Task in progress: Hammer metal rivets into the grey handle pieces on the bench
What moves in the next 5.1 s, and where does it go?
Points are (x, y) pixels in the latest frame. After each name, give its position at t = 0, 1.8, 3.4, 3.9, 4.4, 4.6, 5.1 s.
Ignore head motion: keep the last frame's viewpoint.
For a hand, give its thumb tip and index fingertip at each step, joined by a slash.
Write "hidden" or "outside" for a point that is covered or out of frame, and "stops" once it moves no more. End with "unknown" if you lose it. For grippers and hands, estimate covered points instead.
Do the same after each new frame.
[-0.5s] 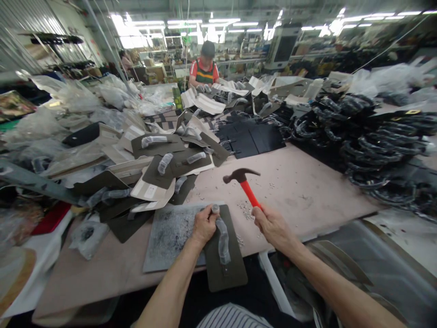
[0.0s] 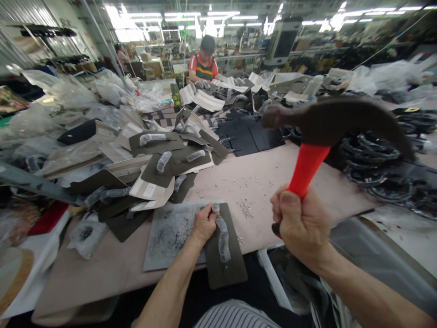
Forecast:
red-handled claw hammer: (309, 164) (252, 205) stops
metal rivet punch: (215, 209) (197, 204) hidden hidden (203, 203) (201, 201) (186, 204)
grey panel with wrapped handle: (214, 145) (214, 145) (220, 178) (222, 173) stops
grey panel with wrapped handle: hidden hidden hidden hidden (187, 118) (202, 118) (223, 242)
left hand: (216, 213)/(219, 211) (201, 205)/(203, 204) unknown
right hand: (270, 202)/(270, 209) (199, 187)/(198, 184) (205, 161)/(209, 157) (188, 129)/(180, 118) (195, 122)/(197, 123) (213, 123)/(216, 129) (232, 233)/(236, 245)

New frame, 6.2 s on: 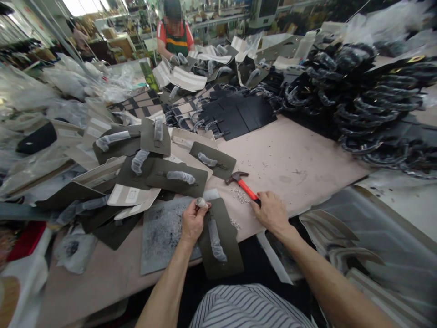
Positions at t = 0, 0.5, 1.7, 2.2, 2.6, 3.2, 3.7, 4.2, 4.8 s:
red-handled claw hammer: (251, 193) (248, 195) (234, 198) (251, 192) stops
metal rivet punch: (201, 203) (203, 204) (209, 207) (207, 207) (203, 203) (185, 205) (202, 202) (204, 200) (210, 202)
left hand: (207, 205)/(207, 204) (209, 207)/(209, 204) (210, 211)/(212, 207) (210, 212)/(210, 200) (210, 204)/(207, 199) (195, 207)/(191, 200) (210, 203)/(208, 199) (211, 201)/(209, 198) (214, 206)/(217, 202)
right hand: (252, 201)/(257, 198) (248, 203)/(249, 203) (241, 210)/(245, 214) (251, 202)/(250, 196) (220, 266)/(213, 258) (215, 221)/(218, 214) (212, 227)/(216, 222) (241, 209)/(242, 203) (253, 199)/(252, 207)

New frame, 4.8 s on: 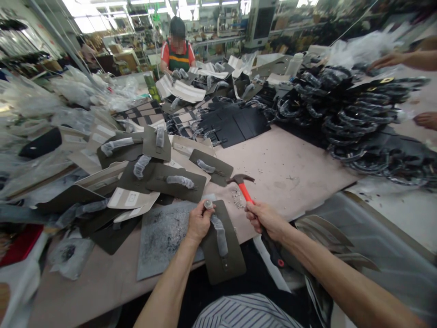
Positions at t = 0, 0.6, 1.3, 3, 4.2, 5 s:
red-handled claw hammer: (248, 197) (286, 168) (244, 200) stops
metal rivet punch: (208, 205) (210, 207) (210, 207) hidden (194, 201) (197, 202)
grey panel with wrapped handle: (178, 182) (178, 182) (178, 182) (178, 182) (215, 240) (216, 241)
left hand: (212, 209)/(214, 206) (213, 210)/(216, 207) (213, 210)/(215, 206) (183, 218)/(182, 215) (201, 203)/(199, 199) (203, 204)/(202, 201)
right hand: (248, 202)/(248, 210) (261, 197)/(262, 204) (232, 222)/(227, 206) (131, 234)/(121, 214) (207, 235)/(207, 223) (248, 213)/(249, 211)

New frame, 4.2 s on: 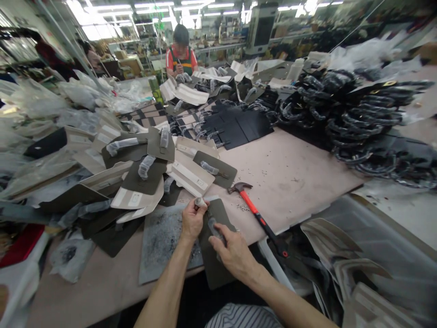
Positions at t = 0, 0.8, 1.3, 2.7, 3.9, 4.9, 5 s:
red-handled claw hammer: (251, 203) (249, 204) (236, 195) (252, 194) (258, 200) stops
metal rivet punch: (199, 202) (201, 203) (207, 206) (208, 207) (203, 202) (209, 203) (209, 203)
left hand: (205, 204)/(204, 201) (208, 206)/(207, 203) (209, 210)/(212, 207) (211, 211)/(212, 208) (211, 203)/(209, 201) (216, 207)/(217, 206) (216, 208)/(217, 207)
right hand: (213, 237)/(212, 225) (253, 215)/(254, 213) (243, 211)/(247, 217) (247, 214)/(240, 203) (214, 228)/(216, 216) (216, 230)/(219, 227) (218, 227)/(218, 223)

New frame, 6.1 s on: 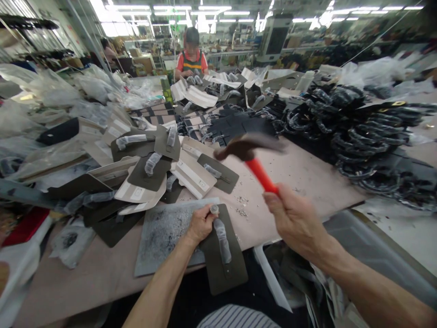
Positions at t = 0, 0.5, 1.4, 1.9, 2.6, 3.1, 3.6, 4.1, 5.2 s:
red-handled claw hammer: (262, 176) (245, 208) (258, 213) stops
metal rivet punch: (214, 210) (215, 212) (181, 209) (182, 210) (184, 211) (183, 211) (170, 216) (194, 203) (201, 204)
grey panel with wrapped handle: (225, 248) (225, 248) (223, 227) hidden hidden hidden hidden hidden hidden
grey panel with wrapped handle and beige back: (194, 175) (194, 175) (194, 175) (194, 175) (194, 175) (193, 175) (208, 226) (217, 244) (218, 242)
left hand: (216, 214)/(219, 214) (216, 215)/(220, 213) (188, 208)/(187, 207) unknown
right hand: (266, 200)/(267, 208) (255, 220)/(259, 226) (228, 241)/(227, 219) unknown

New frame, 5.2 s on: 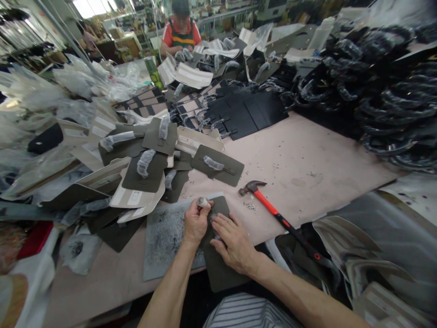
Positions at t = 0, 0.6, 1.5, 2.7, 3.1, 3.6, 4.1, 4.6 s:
red-handled claw hammer: (267, 204) (265, 208) (226, 218) (260, 243) (260, 243) (260, 243) (256, 207) (261, 221)
metal rivet punch: (202, 203) (206, 204) (210, 208) (165, 197) (128, 208) (203, 198) (204, 198) (208, 197)
grey panel with wrapped handle and beige back: (223, 244) (222, 249) (222, 249) (225, 239) (229, 220) (227, 243) stops
left hand: (208, 205)/(209, 203) (210, 209)/(213, 206) (210, 211)/(215, 208) (179, 200)/(177, 197) (148, 204)/(147, 200) (210, 200)/(208, 197) (212, 200)/(211, 199) (214, 201)/(214, 200)
right hand: (214, 242)/(208, 225) (264, 217)/(267, 216) (239, 214)/(243, 217) (223, 227)/(224, 229) (228, 215)/(227, 203) (214, 229)/(215, 223) (254, 205)/(257, 199) (254, 216)/(256, 218)

